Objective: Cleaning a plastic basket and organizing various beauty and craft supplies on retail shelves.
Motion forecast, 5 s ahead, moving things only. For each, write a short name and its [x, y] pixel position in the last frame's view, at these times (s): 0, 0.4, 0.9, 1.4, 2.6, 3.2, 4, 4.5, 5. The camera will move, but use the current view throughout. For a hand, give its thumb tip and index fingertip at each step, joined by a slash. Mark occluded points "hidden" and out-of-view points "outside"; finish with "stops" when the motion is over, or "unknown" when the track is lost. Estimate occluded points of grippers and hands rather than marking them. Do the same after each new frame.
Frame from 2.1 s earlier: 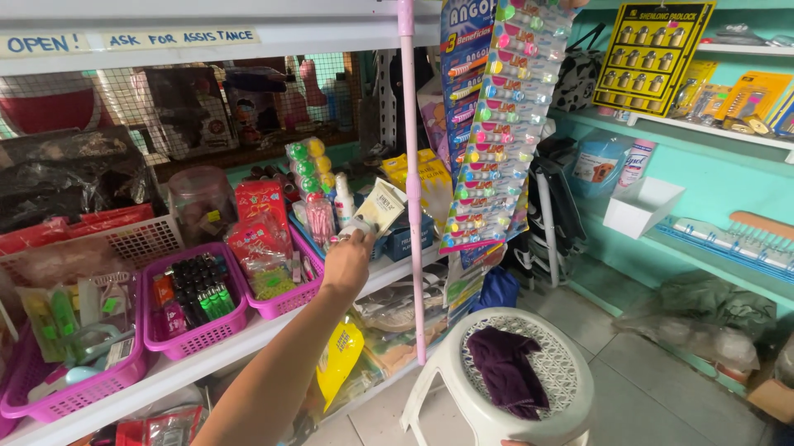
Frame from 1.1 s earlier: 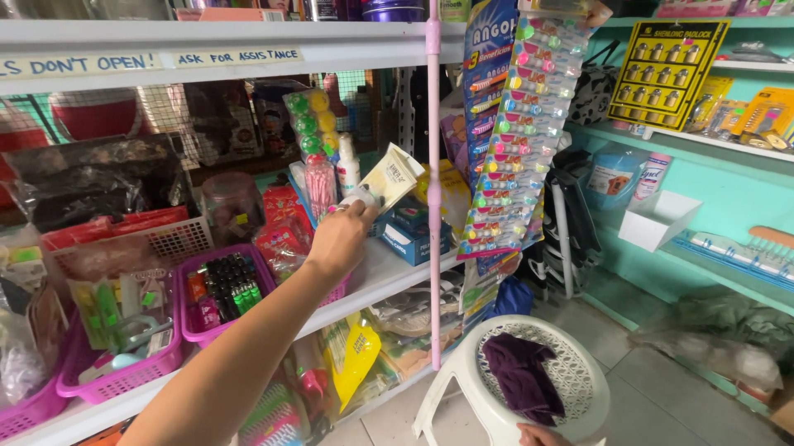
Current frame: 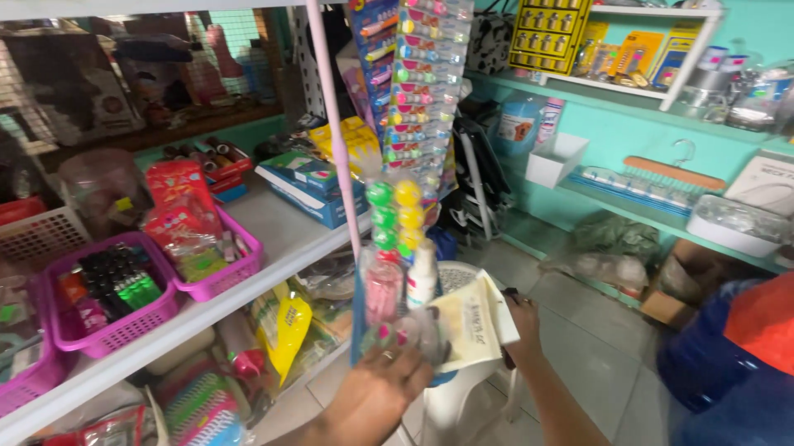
blue basket of beauty and craft supplies: [399, 316] [459, 307] [463, 302] [471, 304] stops
dark purple cloth: [510, 347] [513, 362] [537, 333] [385, 220] [260, 221] [282, 215] stops
pink basket with red envelopes: [205, 251] [205, 251] [205, 251] [197, 245] [156, 172] [211, 206] [205, 235] stops
left hand: [405, 385]/[422, 366] [465, 357]/[475, 346] [451, 344]/[461, 325] [252, 269]/[236, 251] [190, 214]/[186, 197] [238, 254]/[242, 238] [246, 263]/[248, 246] [243, 267]/[244, 254] [240, 265]/[242, 251]
right hand: [496, 313]/[495, 302] [506, 313]/[513, 292] [554, 311]/[560, 302] [392, 227]/[395, 208] [195, 222]/[193, 203] [258, 251]/[251, 234] [292, 230]/[290, 220] [292, 231]/[291, 222] [290, 230]/[294, 230]

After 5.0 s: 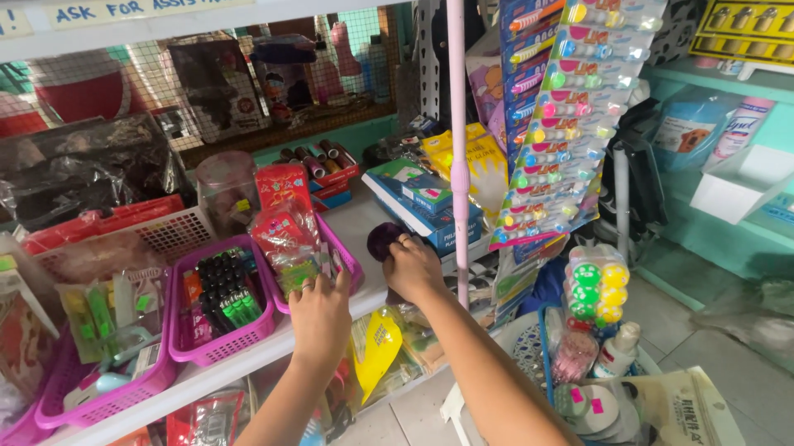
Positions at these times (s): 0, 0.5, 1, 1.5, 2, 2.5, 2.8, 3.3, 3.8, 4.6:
dark purple cloth: [385, 240] [387, 241] [392, 241] [392, 240] [392, 241] [390, 240] [392, 238] [392, 239] [386, 242] [420, 281]
pink basket with red envelopes: [305, 258] [304, 260] [326, 270] stops
box of colorful thread spools: [323, 165] [323, 165] [323, 165] [328, 163] [325, 164] [320, 165] [320, 165] [323, 159] [306, 138] [298, 281]
left hand: [335, 295]/[339, 279] [343, 298]/[336, 274] [316, 202]/[318, 197] [304, 203]/[300, 197] [303, 205]/[300, 200] [336, 174]/[334, 167] [338, 169]/[336, 168] [338, 163]/[337, 163] [321, 158]/[328, 145] [329, 305]/[333, 289]
right hand: [390, 258]/[394, 256] [390, 257]/[395, 259] [396, 256]/[399, 254] [397, 256]/[401, 255] [397, 256]/[400, 255] [393, 257]/[396, 256] [394, 256]/[396, 250] [395, 257]/[397, 252] [393, 258]/[396, 254] [442, 255]/[427, 252]

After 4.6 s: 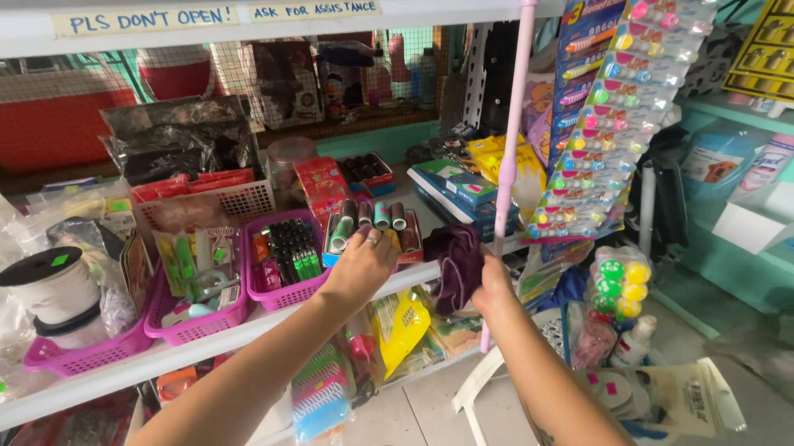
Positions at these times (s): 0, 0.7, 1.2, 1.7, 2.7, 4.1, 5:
dark purple cloth: [455, 263] [379, 212] [379, 213] [399, 196] [378, 204] [435, 223] [443, 204]
box of colorful thread spools: [372, 230] [364, 235] [362, 235] [369, 231] [379, 237] [390, 239] [387, 237]
left hand: [385, 262]/[389, 249] [377, 267]/[382, 252] [370, 273]/[380, 247] [390, 240]/[327, 184] [397, 250]/[340, 183] [388, 224]/[399, 204] [391, 193]/[391, 170]
right hand: [478, 241]/[464, 237] [378, 207]/[378, 191] [379, 221]/[374, 204] [400, 166]/[397, 168] [394, 192]/[386, 182] [435, 206]/[429, 197] [451, 170]/[444, 170]

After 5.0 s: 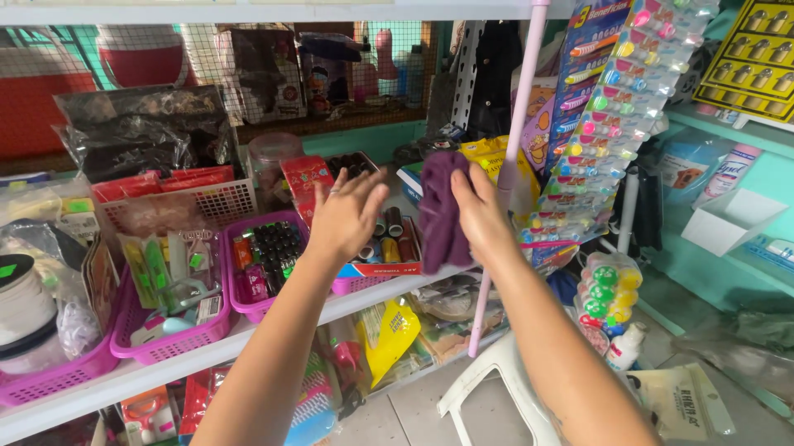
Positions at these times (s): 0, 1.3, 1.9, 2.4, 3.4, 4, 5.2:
dark purple cloth: [443, 211] [300, 244] [310, 245] [309, 193] [387, 239] [450, 201] [467, 281]
box of colorful thread spools: [382, 245] [360, 249] [359, 250] [355, 253] [355, 253] [355, 253] [382, 258]
left hand: [388, 198]/[386, 173] [326, 227]/[328, 226] [313, 219]/[309, 229] [296, 140]/[311, 167] [399, 260]/[340, 176] [408, 280]/[375, 208] [388, 276]/[359, 277]
right hand: [453, 175]/[444, 174] [336, 241]/[334, 209] [335, 242]/[333, 211] [332, 205]/[340, 145] [357, 231]/[345, 213] [485, 163]/[486, 140] [499, 251]/[499, 235]

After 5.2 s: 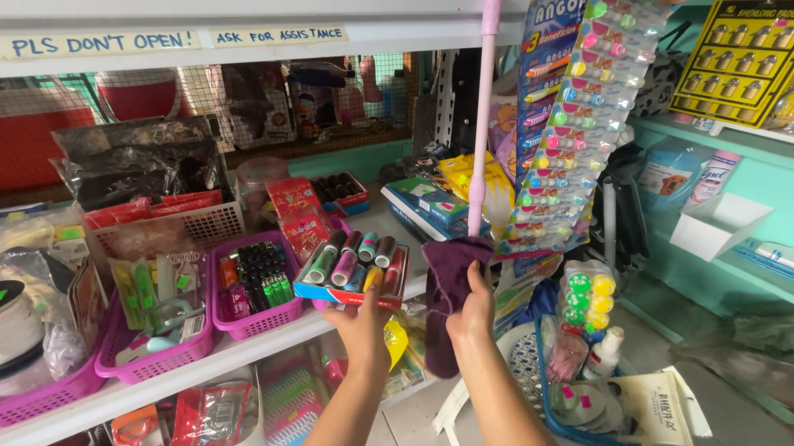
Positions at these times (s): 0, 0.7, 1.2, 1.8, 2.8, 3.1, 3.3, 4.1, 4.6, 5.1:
dark purple cloth: [448, 291] [448, 335] [477, 286] [484, 363] [496, 363] [508, 332] [495, 336] [400, 379] [305, 292] [331, 277]
box of colorful thread spools: [354, 269] [398, 321] [445, 347] [420, 336] [459, 348] [446, 336] [428, 324] [275, 251] [258, 250] [271, 255]
left hand: [371, 288]/[344, 290] [366, 339]/[358, 306] [401, 355]/[402, 328] [381, 350]/[375, 329] [391, 315]/[423, 323] [378, 317]/[404, 314] [374, 322]/[399, 314] [211, 270]/[244, 256] [199, 261]/[229, 253] [217, 260]/[243, 255]
right hand: [476, 260]/[477, 246] [455, 287]/[440, 274] [485, 283]/[458, 279] [482, 325]/[467, 316] [513, 297]/[492, 291] [526, 295]/[503, 292] [529, 317]/[505, 304] [426, 340]/[421, 326] [281, 295]/[302, 258] [301, 266]/[313, 238]

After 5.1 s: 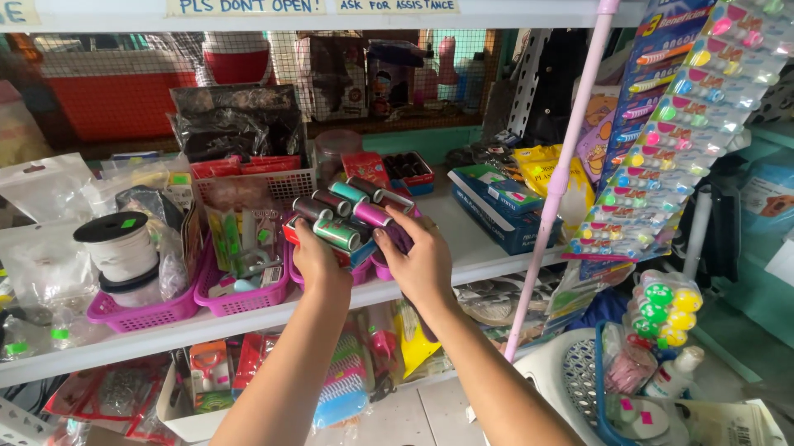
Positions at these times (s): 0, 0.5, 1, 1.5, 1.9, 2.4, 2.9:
dark purple cloth: [402, 248] [433, 287] [447, 309] [442, 311] [437, 313] stops
left hand: [297, 219]/[319, 218] [300, 196]/[315, 201] [288, 203]/[296, 213] [314, 226]/[298, 207] [324, 219]/[321, 222] [310, 235]/[302, 207] [338, 240]/[320, 207]
right hand: [376, 233]/[390, 208] [403, 235]/[418, 200] [427, 259]/[433, 239] [416, 264]/[422, 240] [414, 269]/[420, 243] [416, 269]/[421, 244] [420, 273]/[424, 250]

